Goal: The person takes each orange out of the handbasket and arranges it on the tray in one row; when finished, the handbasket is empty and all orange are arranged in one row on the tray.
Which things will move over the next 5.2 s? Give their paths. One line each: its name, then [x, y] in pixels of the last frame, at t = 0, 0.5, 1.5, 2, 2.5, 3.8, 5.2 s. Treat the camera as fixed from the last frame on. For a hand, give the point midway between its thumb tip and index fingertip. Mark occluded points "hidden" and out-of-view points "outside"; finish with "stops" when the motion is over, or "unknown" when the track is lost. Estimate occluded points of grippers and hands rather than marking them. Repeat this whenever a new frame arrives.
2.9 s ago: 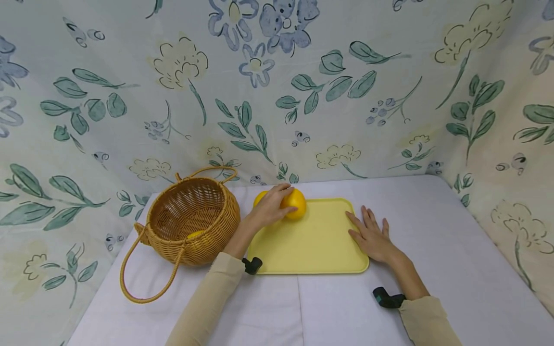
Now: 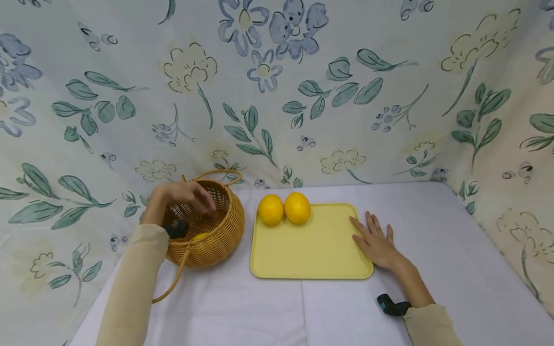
orange: [201, 237] [201, 237] [199, 239] [199, 239] [200, 237] [202, 226] [205, 214]
left hand: [213, 211] [209, 230] [211, 237] [210, 239] [212, 236] [212, 219] [214, 206]

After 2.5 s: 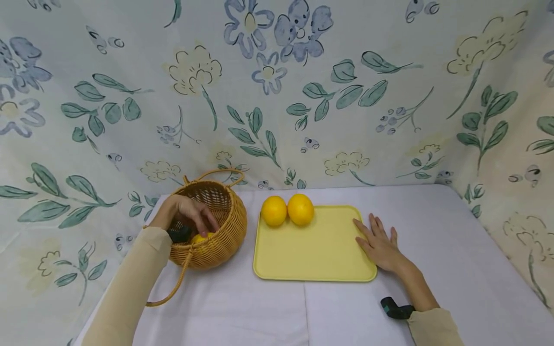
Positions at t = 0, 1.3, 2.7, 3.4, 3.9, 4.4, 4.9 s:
orange: [203, 237] [206, 226] [209, 215] [210, 217] [210, 216] [206, 205] [210, 180]
left hand: [215, 237] [216, 220] [218, 207] [219, 209] [219, 208] [214, 198] [214, 173]

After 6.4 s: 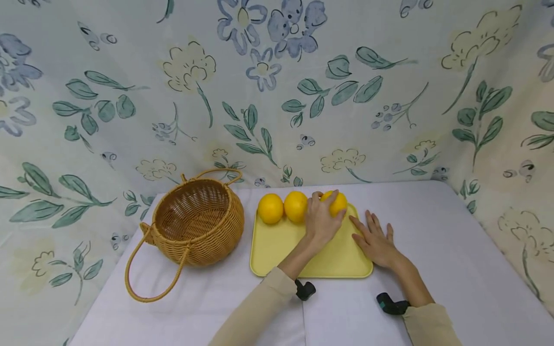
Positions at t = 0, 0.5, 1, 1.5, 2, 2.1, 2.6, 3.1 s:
orange: [333, 204] [329, 207] [328, 207] [324, 205] stops
left hand: [347, 200] [341, 204] [337, 205] [335, 203] [333, 203] stops

